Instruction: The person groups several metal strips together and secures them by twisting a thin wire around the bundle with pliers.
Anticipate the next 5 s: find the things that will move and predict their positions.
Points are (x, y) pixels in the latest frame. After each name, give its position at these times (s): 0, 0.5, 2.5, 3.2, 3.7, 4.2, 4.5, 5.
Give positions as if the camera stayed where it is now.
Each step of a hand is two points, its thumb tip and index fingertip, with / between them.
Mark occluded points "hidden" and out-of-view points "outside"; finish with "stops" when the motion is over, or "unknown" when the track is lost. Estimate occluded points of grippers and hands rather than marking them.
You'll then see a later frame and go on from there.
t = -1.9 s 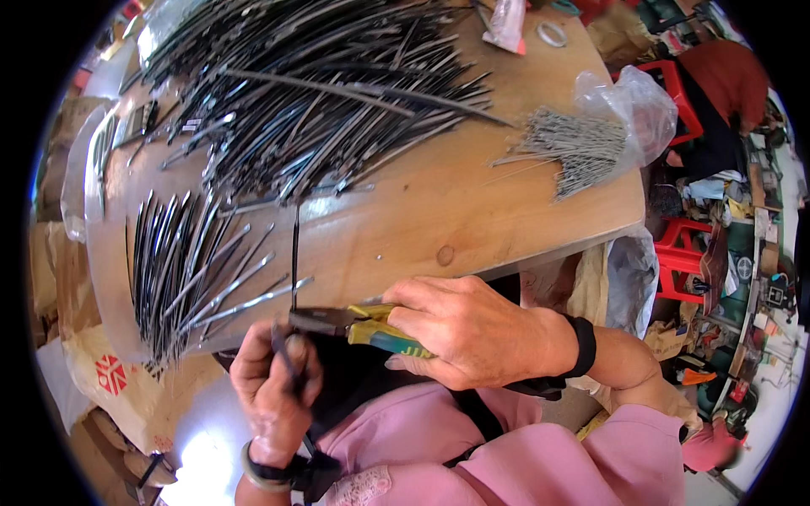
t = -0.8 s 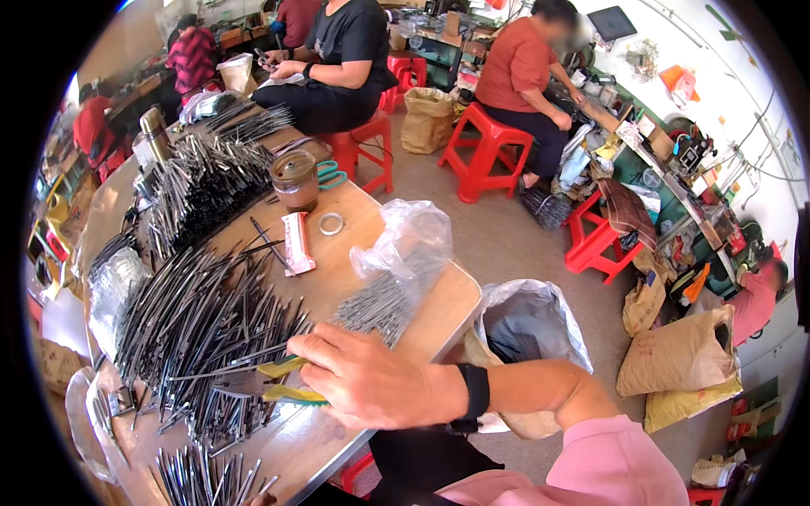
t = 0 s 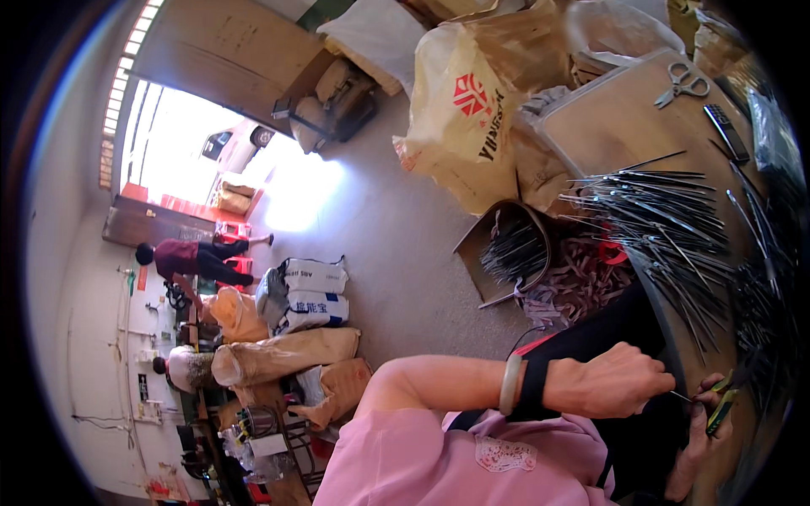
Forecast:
yellow and green pliers: (730, 392) (745, 411) (730, 471) (701, 398) (703, 422) (669, 409) (687, 352) (742, 410)
hinged black metal strips: hidden hidden (661, 408) (658, 398) (656, 388) (662, 380) (671, 319) (701, 309)
thin silver wire: (681, 396) (687, 392) (691, 439) (670, 401) hidden hidden hidden hidden
left hand: (651, 401)/(653, 390) (671, 385)/(698, 359) (660, 418)/(664, 412) (661, 383)/(671, 390) (683, 382)/(677, 390) (673, 374)/(680, 379) (684, 310)/(680, 310) (692, 300)/(706, 291)
right hand: (696, 407)/(696, 405) (718, 418)/(719, 413) (706, 468)/(714, 464) (688, 435)/(706, 423) (687, 432)/(701, 424) (653, 436)/(672, 424) (668, 401)/(686, 391) (732, 443)/(741, 435)

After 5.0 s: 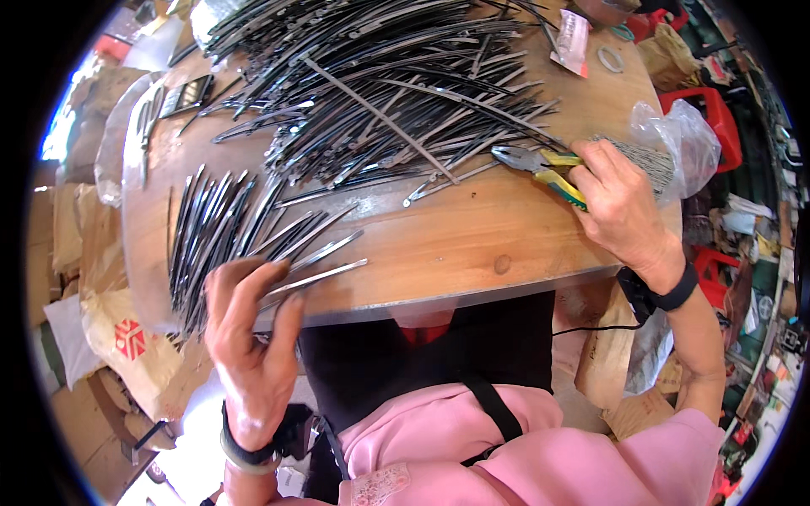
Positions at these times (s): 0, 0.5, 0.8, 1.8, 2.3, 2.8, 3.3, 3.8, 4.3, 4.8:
yellow and green pliers: (540, 166) (729, 197) (665, 193) (623, 224) (566, 246) (541, 246) (555, 240) (568, 233) (670, 203) (539, 259)
hinged black metal strips: (462, 176) (450, 173) (391, 222) (410, 338) (423, 333) (414, 329) (404, 328) (398, 325) (404, 344) (414, 346)
thin silver wire: hidden (623, 210) (573, 217) (509, 293) (463, 318) (456, 315) (455, 312) (453, 309) (514, 309) (458, 327)
left hand: (284, 299)/(277, 271) (399, 197)/(399, 184) (333, 255)/(333, 250) (413, 354)/(408, 322) (418, 339)/(415, 316) (405, 334)/(406, 313) (399, 332)/(398, 313) (398, 332)/(394, 310) (404, 354)/(402, 330) (420, 358)/(421, 343)
right hand: (585, 192)/(582, 175) (666, 220)/(675, 202) (634, 222)/(628, 208) (602, 271)/(592, 250) (522, 317)/(513, 286) (496, 311)/(492, 289) unknown

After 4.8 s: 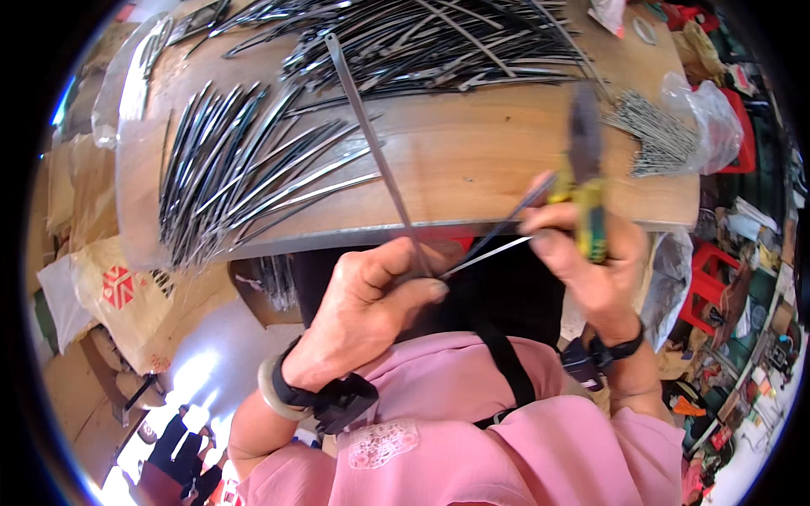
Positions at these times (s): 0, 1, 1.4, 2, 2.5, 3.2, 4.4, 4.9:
yellow and green pliers: (585, 187) (491, 209) (516, 231) (489, 247) (546, 268) (377, 218) (447, 111) (626, 108)
hinged black metal strips: (434, 276) (434, 288) (430, 321) (427, 313) (447, 298) (295, 257) hidden hidden
hinged black metal strips: hidden hidden hidden hidden hidden hidden (380, 124) (403, 122)
thin silver wire: (491, 253) (475, 266) (461, 301) hidden hidden hidden hidden hidden
small bundle of wired metal strips: (221, 171) (221, 171) (221, 171) (221, 171) (221, 171) (221, 171) (199, 146) (201, 165)
left hand: (440, 289)/(442, 273) (438, 300)/(446, 290) (421, 316)/(463, 280) (465, 284)/(470, 287) (458, 270)/(456, 262) (299, 221)/(284, 217) (252, 181)/(241, 139) (299, 157)/(312, 143)
right hand: (545, 233)/(544, 217) (530, 249)/(533, 218) (546, 259)/(543, 232) (527, 257)/(526, 238) (531, 320)/(532, 282) (425, 283)/(424, 233) (494, 132)/(496, 115) (631, 143)/(637, 134)

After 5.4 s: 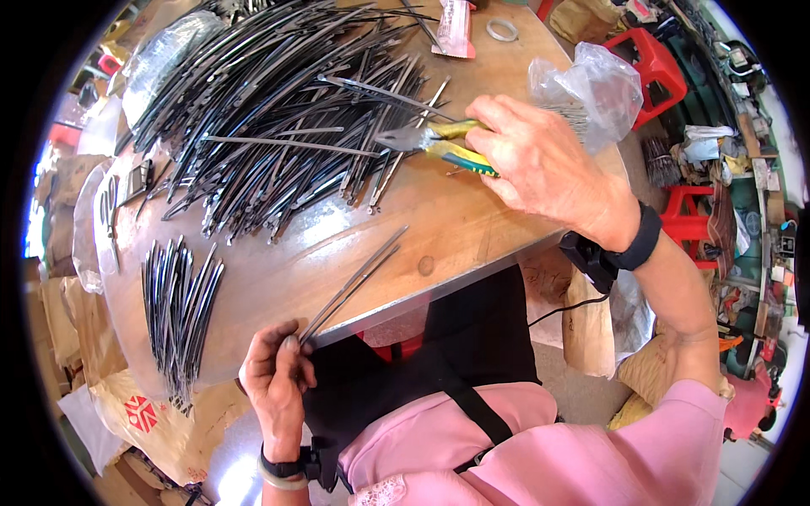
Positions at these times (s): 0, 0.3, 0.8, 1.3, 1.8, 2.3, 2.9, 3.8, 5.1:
yellow and green pliers: (430, 139) (434, 158) (633, 53) (611, 157) (508, 235) (547, 193) (540, 222) (401, 305) (417, 334)
hinged black metal strips: (342, 295) (344, 293) (295, 371) (393, 333) (375, 338) (354, 357) (375, 366) (384, 379) (367, 366)
thin silver wire: hidden hidden hidden (515, 253) (416, 314) (424, 322) (435, 331) (403, 350) hidden
left hand: (289, 339)/(293, 327) (293, 336)/(298, 325) (302, 413)/(303, 365) (391, 342)/(394, 315) (362, 336)/(369, 317) (351, 367)/(364, 334) (374, 368)/(372, 356) (399, 389)/(399, 378) (360, 343)/(367, 347)
right hand: (492, 159)/(489, 150) (492, 170)/(490, 160) (573, 122)/(571, 94) (590, 204)/(578, 178) (466, 295)/(461, 275) (549, 253)/(523, 248) (510, 291)/(503, 275) (452, 322)/(438, 305) (450, 373)/(446, 343)

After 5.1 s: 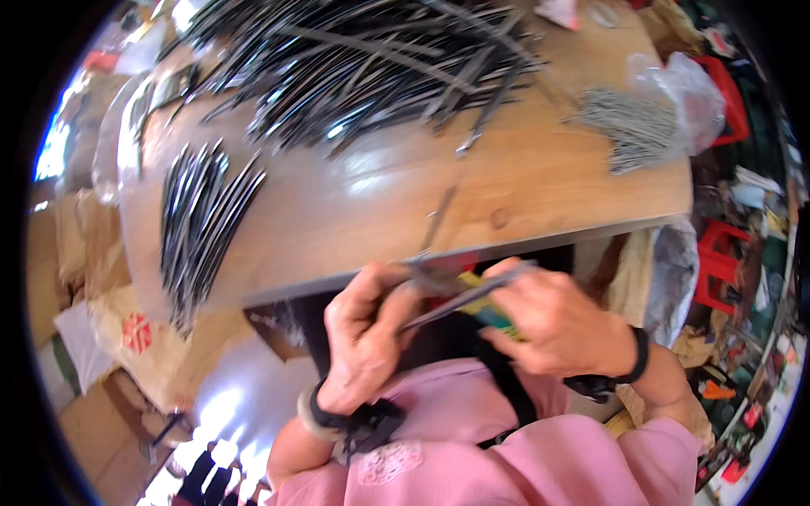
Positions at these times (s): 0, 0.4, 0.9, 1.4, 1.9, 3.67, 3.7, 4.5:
yellow and green pliers: (466, 291) (490, 224) (511, 64) (703, 165) (648, 176) (522, 263) (516, 273) (443, 307)
hinged black metal strips: (411, 316) (281, 319) (278, 218) stops
hinged black metal strips: (494, 99) (494, 99) (494, 99) (494, 121) (317, 285) (411, 320) (411, 324) (376, 324)
left hand: (406, 289)/(412, 295) (289, 285)/(293, 293) (366, 247)/(363, 222) (410, 168)/(407, 162) (309, 315)/(323, 232) (424, 292)/(428, 286) (424, 292)/(426, 285) (383, 301)/(369, 298)
right hand: (491, 341)/(496, 307) (508, 267)/(506, 226) (568, 98)/(572, 85) (663, 188)/(666, 174) (654, 242)/(638, 236) (512, 317)/(523, 274) (513, 321)/(521, 277) (487, 340)/(482, 305)

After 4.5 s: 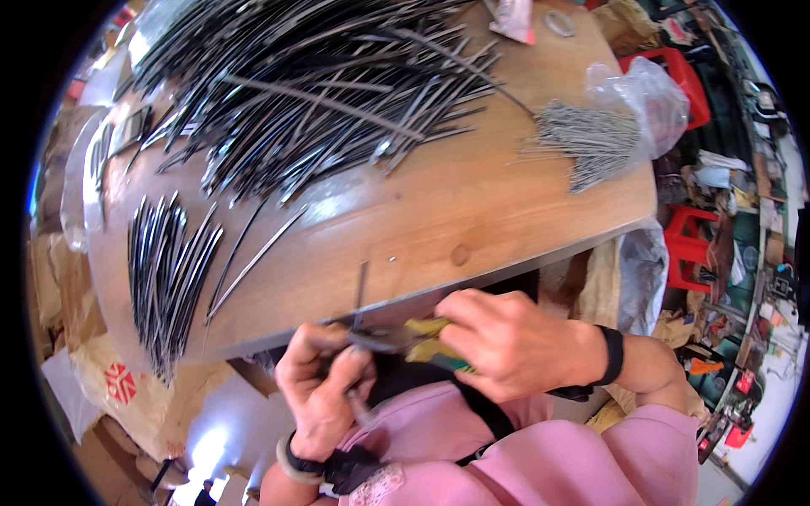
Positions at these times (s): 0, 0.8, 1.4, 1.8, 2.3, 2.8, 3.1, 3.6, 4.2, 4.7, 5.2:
yellow and green pliers: (418, 342) (489, 138) (672, 167) (620, 205) (615, 205) (607, 194) (507, 257) (437, 286) (490, 290) (468, 321) (482, 236)
hinged black metal strips: hidden hidden (341, 185) (346, 357) (413, 350) (406, 346) (414, 354) (411, 376) (388, 367) (396, 367) (270, 363)
thin silver wire: hidden hidden (567, 200) (538, 249) (498, 310) (497, 294) (463, 320) (426, 343) hidden hidden hidden
left hand: (358, 343)/(345, 342) (329, 237)/(323, 214) (312, 224)/(308, 233) (350, 399)/(365, 340) (416, 359)/(411, 343) (415, 356)/(406, 341) (419, 362)/(422, 356) (388, 381)/(402, 338) (394, 333)/(405, 325) (391, 340)/(397, 325) (272, 336)/(271, 330)
right hand: (464, 368)/(456, 337) (543, 165)/(544, 149) (616, 201)/(624, 184) (634, 254)/(622, 238) (591, 276)/(580, 256) (585, 265)/(575, 246) (506, 305)/(512, 279) (489, 306)/(477, 287) (493, 321)/(496, 292) (486, 362)/(483, 330) (493, 283)/(486, 243)

